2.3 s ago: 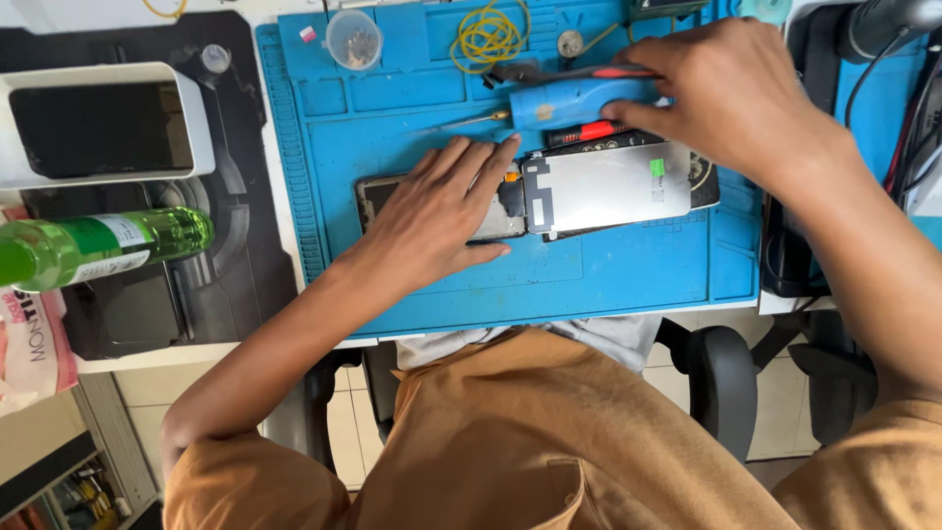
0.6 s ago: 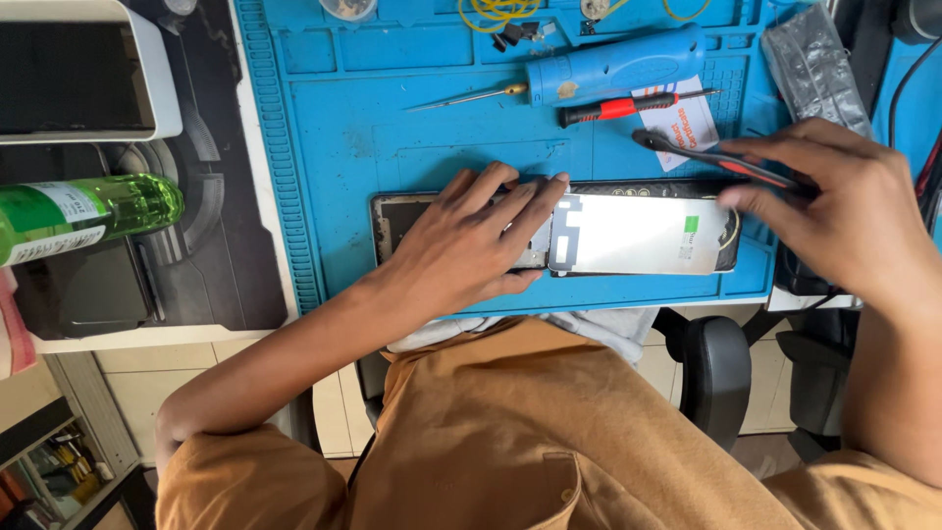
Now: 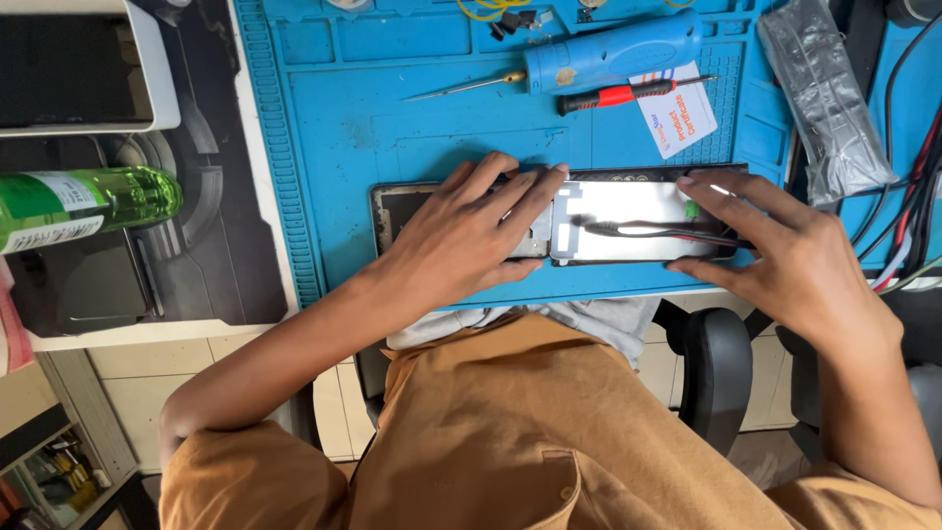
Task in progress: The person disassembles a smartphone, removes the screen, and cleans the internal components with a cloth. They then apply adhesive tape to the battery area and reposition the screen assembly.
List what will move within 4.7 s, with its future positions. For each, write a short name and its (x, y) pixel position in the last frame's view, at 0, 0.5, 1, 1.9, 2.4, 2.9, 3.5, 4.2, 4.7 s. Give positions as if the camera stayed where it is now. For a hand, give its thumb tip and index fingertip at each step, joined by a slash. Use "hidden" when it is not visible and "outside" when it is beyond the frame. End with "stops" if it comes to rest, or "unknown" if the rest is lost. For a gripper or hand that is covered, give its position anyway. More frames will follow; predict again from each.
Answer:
black and red toothbrush: (670, 230) (682, 223) (555, 123) (460, 52) stops
left hand: (534, 273)/(554, 168) (536, 274)/(560, 174) (394, 121)/(409, 104) (570, 234)/(567, 162) (603, 237)/(600, 218) (644, 439)/(676, 423) unknown
right hand: (681, 264)/(690, 180) (685, 269)/(693, 184) (576, 151)/(576, 123) (588, 190)/(599, 168) (657, 146)/(637, 122) (690, 9)/outside outside outside (584, 184)/(659, 61)

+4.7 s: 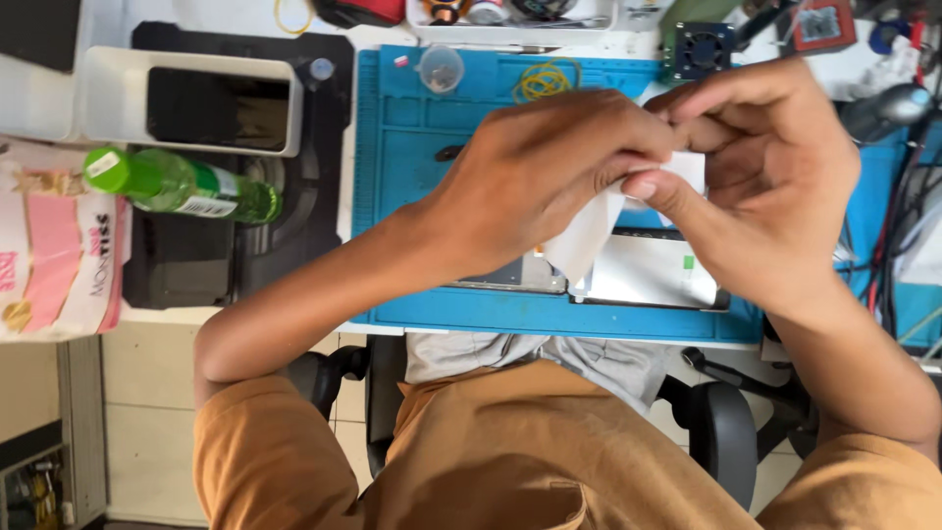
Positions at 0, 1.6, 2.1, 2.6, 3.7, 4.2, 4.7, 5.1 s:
white tissue: (618, 206) hidden (735, 66) (749, 253) (694, 298) (689, 306) (692, 304) (698, 304)
left hand: (654, 169)/(655, 150) (634, 187)/(629, 165) (610, 183)/(606, 170) (613, 266)/(635, 175) (583, 311)/(634, 187) stops

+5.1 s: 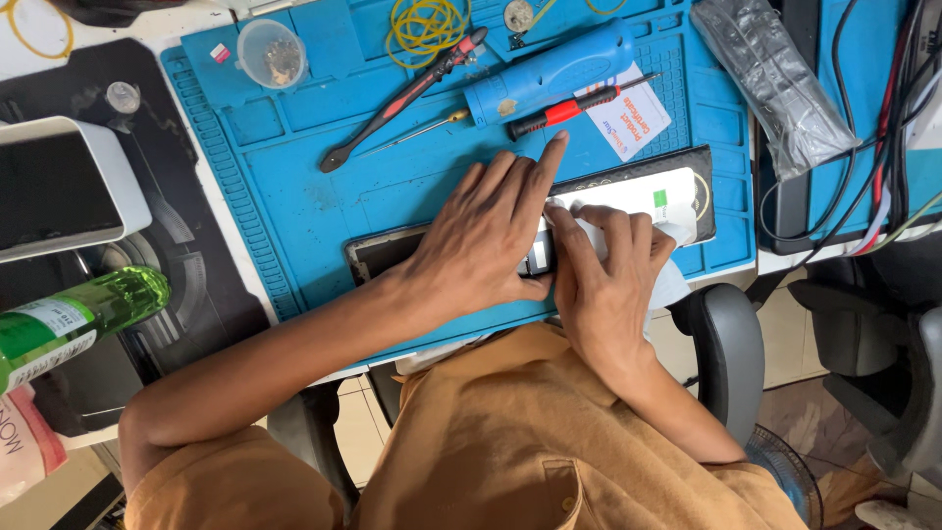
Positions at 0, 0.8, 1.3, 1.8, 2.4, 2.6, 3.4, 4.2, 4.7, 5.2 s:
white tissue: (665, 256) (655, 262) (656, 262) (660, 277) (685, 277) (670, 281) (695, 279) (726, 230) (718, 222) (718, 220)
right hand: (570, 246)/(552, 206) (571, 248)/(555, 201) (567, 254)/(551, 207) (578, 243)/(563, 204) (606, 233)/(592, 192) (593, 239)/(580, 199) (613, 231)/(610, 194) (684, 221)/(680, 182) stops

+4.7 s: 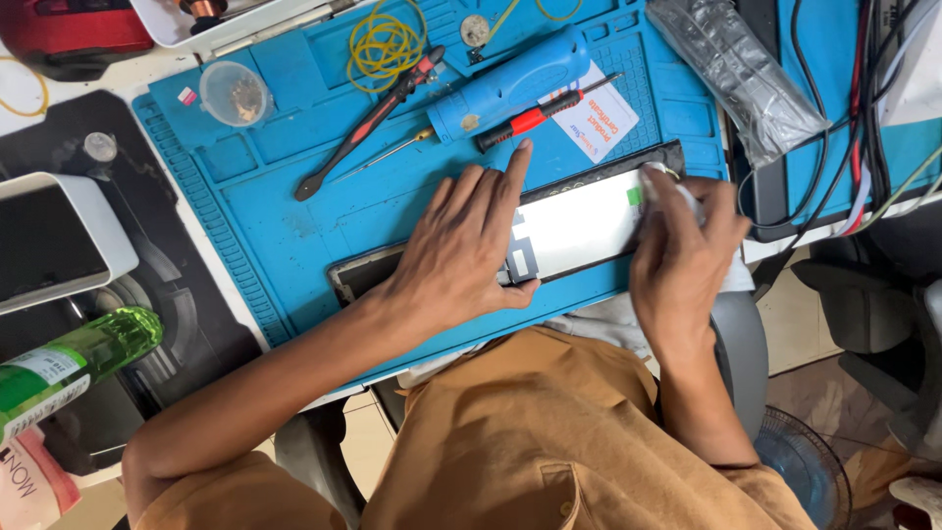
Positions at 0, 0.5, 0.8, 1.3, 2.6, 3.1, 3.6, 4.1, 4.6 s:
white tissue: (692, 213) (691, 212) (691, 211) (683, 211) (639, 226) (644, 222) (614, 228) (570, 242) (634, 234)
right hand: (663, 216)/(653, 173) (663, 219)/(650, 179) (660, 219)/(650, 181) (655, 222)/(642, 181) (608, 227)/(603, 184) (612, 232)/(607, 184) (585, 236)/(569, 187) (566, 263)/(530, 208) (613, 244)/(588, 192)

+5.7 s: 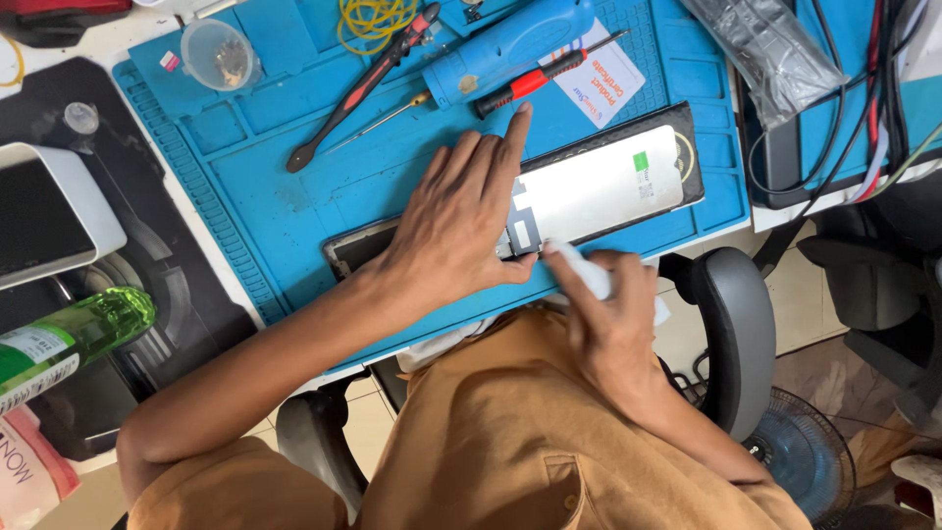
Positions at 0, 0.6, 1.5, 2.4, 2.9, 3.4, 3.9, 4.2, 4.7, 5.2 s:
white tissue: (589, 274) (634, 259) (628, 258) hidden hidden hidden (691, 229) (680, 234) (686, 231) (666, 236)
right hand: (583, 292)/(554, 250) (617, 273)/(592, 227) (626, 270)/(593, 228) (677, 37)/(665, 19) unknown

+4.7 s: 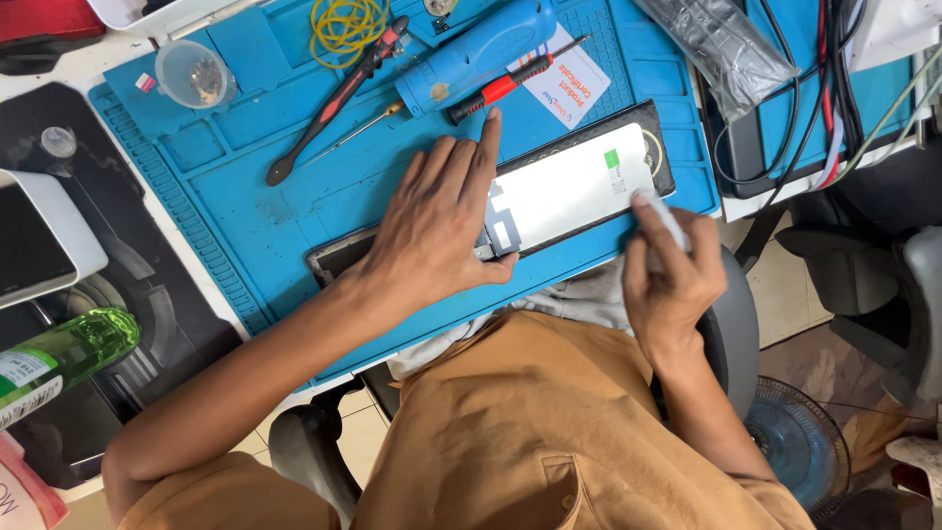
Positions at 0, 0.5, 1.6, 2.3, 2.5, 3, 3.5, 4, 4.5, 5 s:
white tissue: (665, 221) (646, 227) (684, 230) (672, 237) (669, 239) (660, 244) (657, 249) (661, 250) (683, 242) (669, 246)
right hand: (640, 233)/(636, 198) (636, 240)/(633, 211) (654, 195)/(661, 186) (624, 214)/(624, 204) (620, 221)/(617, 206) (636, 217)/(650, 201) (641, 214)/(643, 198) (645, 214)/(646, 198) (638, 217)/(637, 206) (629, 227)/(623, 209)

